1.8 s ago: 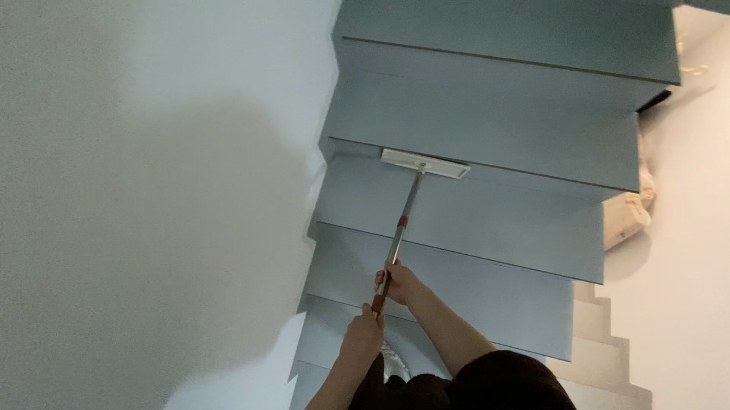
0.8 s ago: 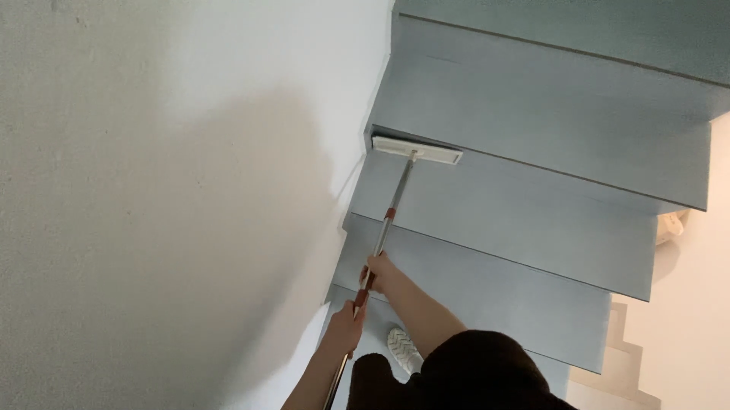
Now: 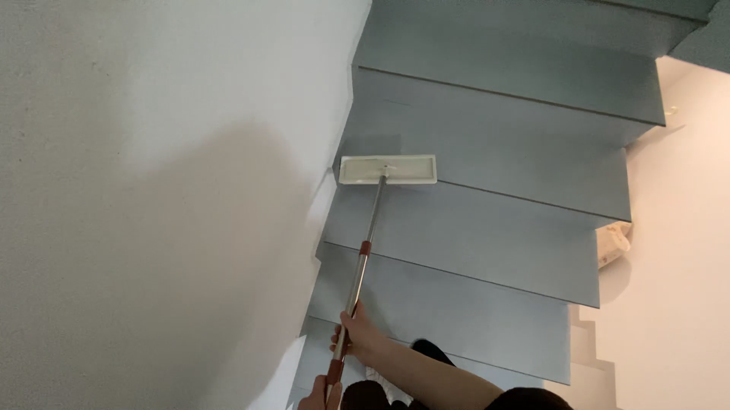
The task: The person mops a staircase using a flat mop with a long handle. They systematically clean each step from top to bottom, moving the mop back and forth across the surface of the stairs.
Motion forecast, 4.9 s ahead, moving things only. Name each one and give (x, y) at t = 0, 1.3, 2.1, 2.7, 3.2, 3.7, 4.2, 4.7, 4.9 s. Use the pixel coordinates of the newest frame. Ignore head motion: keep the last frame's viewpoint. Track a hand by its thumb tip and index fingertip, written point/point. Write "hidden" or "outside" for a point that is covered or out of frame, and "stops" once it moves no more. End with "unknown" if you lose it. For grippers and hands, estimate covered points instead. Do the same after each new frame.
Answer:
flat mop with white head and long metal handle: (365, 247) (372, 261) (389, 227) (390, 261) (384, 322) (400, 285) (412, 248) (418, 257) (418, 285)
left hand: (338, 380)/(335, 387) (361, 370)/(349, 340) (375, 315)/(362, 293) (382, 390)/(366, 351) outside (375, 404)/(367, 372) (392, 337)/(380, 315) (397, 358)/(386, 332) (400, 401)/(387, 370)
right hand: (342, 313)/(345, 307) (368, 365)/(355, 344) (390, 319)/(365, 285) (378, 317)/(359, 304) (364, 389)/(357, 372) (377, 338)/(370, 321) (387, 313)/(378, 295) (394, 322)/(388, 305) (397, 351)/(389, 331)

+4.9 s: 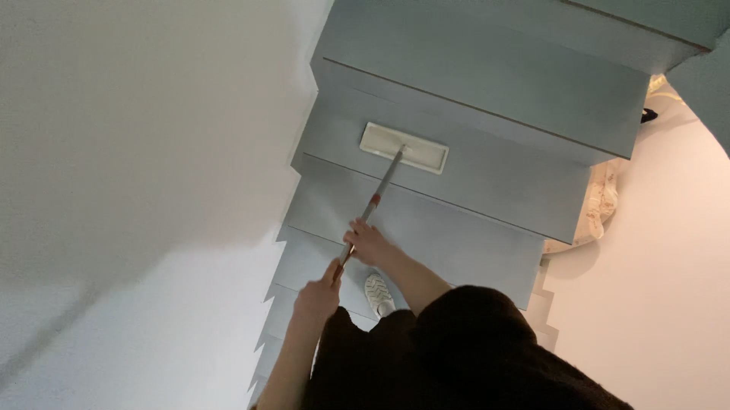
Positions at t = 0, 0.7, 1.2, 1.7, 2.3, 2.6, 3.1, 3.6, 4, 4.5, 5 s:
flat mop with white head and long metal handle: (374, 200) (377, 221) (398, 173) (402, 178) (391, 236) (405, 215) (435, 167) (436, 199) (425, 240) (475, 195) (491, 199)
left hand: (340, 280)/(335, 260) (336, 310)/(333, 287) (365, 246)/(361, 229) (372, 253)/(366, 237) (350, 331)/(346, 305) (368, 301)/(364, 279) (406, 241)/(402, 224) (396, 291)/(400, 269) (378, 334)/(376, 307) (436, 275)/(434, 253) (445, 268)/(448, 249)
right hand: (350, 256)/(347, 239) (348, 278)/(349, 270) (372, 230)/(369, 212) (374, 240)/(373, 222) (361, 308)/(357, 291) (375, 280)/(373, 266) (408, 223)/(405, 211) (417, 253)/(405, 243) (394, 300)/(392, 278) (443, 240)/(443, 232) (467, 239)/(457, 230)

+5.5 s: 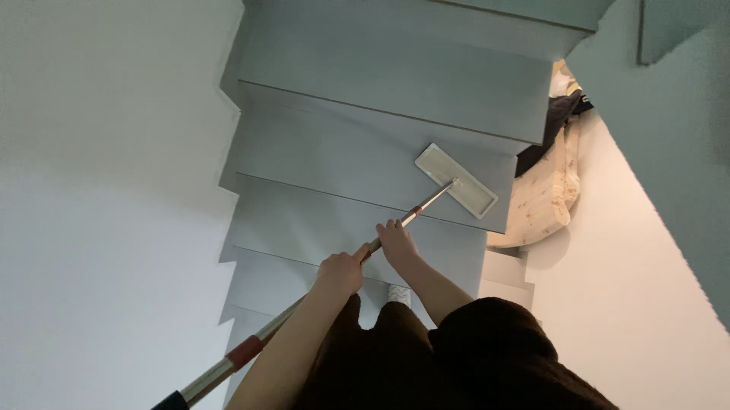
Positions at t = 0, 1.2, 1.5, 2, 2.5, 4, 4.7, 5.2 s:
flat mop with white head and long metal handle: (416, 211) (266, 173) (254, 173) (240, 203) (253, 220) (295, 259) (332, 233) (325, 256)
left hand: (358, 267)/(365, 248) (219, 256)/(222, 233) (211, 258)/(213, 238) (196, 297)/(198, 274) (232, 308)/(234, 287) (247, 359)/(250, 332) (304, 324)/(303, 302) (293, 362)/(293, 334)
right hand: (389, 242)/(384, 234) (266, 215)/(259, 211) (256, 216)/(250, 212) (242, 246)/(231, 242) (265, 250)/(284, 236) (268, 304)/(298, 283) (320, 273)/(331, 273) (308, 300)/(323, 297)

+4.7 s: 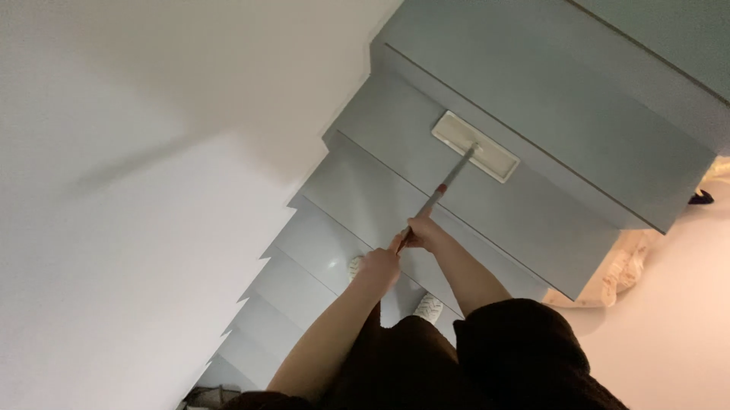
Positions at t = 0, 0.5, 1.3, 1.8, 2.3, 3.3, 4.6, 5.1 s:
flat mop with white head and long metal handle: (441, 189) (429, 207) (436, 224) (481, 220) (535, 255) (489, 259) (398, 142) (381, 156)
left hand: (396, 257)/(396, 238) (379, 283)/(381, 261) (381, 297)/(385, 274) (425, 294)/(428, 271) (476, 320)/(477, 298) (425, 294)/(433, 276) (354, 209)/(353, 193) (338, 236)/(338, 218)
right hand: (408, 222)/(412, 228) (390, 241)/(397, 246) (387, 256)/(414, 248) (439, 249)/(462, 240) (494, 277)/(514, 271) (440, 266)/(457, 265) (366, 170)/(385, 165) (348, 193)/(369, 186)

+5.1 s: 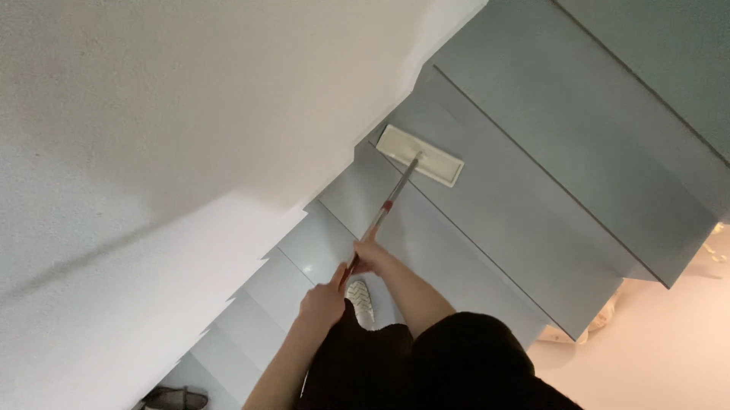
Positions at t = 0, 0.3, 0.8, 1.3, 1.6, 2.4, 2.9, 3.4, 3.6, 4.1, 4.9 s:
flat mop with white head and long metal handle: (387, 205) (393, 204) (408, 197) (407, 160) (401, 160) (387, 157) (400, 145) (390, 150) (392, 157) (408, 177) (459, 189)
left hand: (342, 286)/(343, 265) (346, 284)/(346, 263) (350, 277)/(337, 271) (347, 253)/(339, 256) (337, 252)/(328, 256) (318, 245)/(309, 245) (337, 217)/(325, 220) (340, 215)/(324, 231) (339, 221)/(323, 235) (354, 244)/(337, 258) (399, 273)/(404, 261)
right hand: (353, 239)/(373, 231) (361, 244)/(376, 240) (365, 237)/(394, 225) (362, 207)/(371, 210) (354, 206)/(364, 210) (340, 203)/(343, 206) (361, 183)/(367, 188) (363, 186)/(360, 191) (363, 192)/(359, 196) (374, 211)/(371, 215) (424, 219)/(421, 224)

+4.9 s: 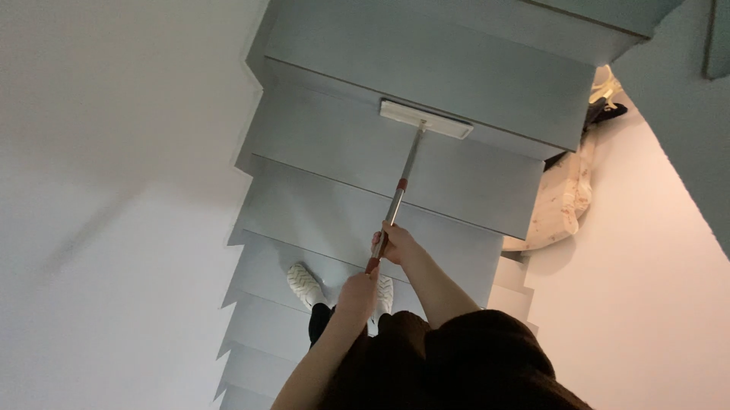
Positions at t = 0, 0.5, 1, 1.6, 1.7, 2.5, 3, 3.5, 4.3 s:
flat mop with white head and long metal handle: (401, 184) (453, 193) (500, 196) (498, 193) (489, 190) (400, 191) (355, 183) (340, 169) (333, 167)
left hand: (372, 290)/(374, 274) (429, 275)/(416, 288) (468, 261)/(454, 277) (459, 265)/(447, 280) (452, 266)/(438, 279) (370, 276)/(356, 287) (318, 266)/(309, 275) (303, 251)/(298, 268) (305, 256)/(304, 257)
right hand: (382, 223)/(382, 228) (430, 231)/(430, 233) (471, 230)/(469, 232) (469, 225)/(466, 227) (461, 223)/(457, 225) (381, 226)/(379, 231) (342, 222)/(341, 226) (321, 209)/(320, 216) (319, 199)/(334, 188)

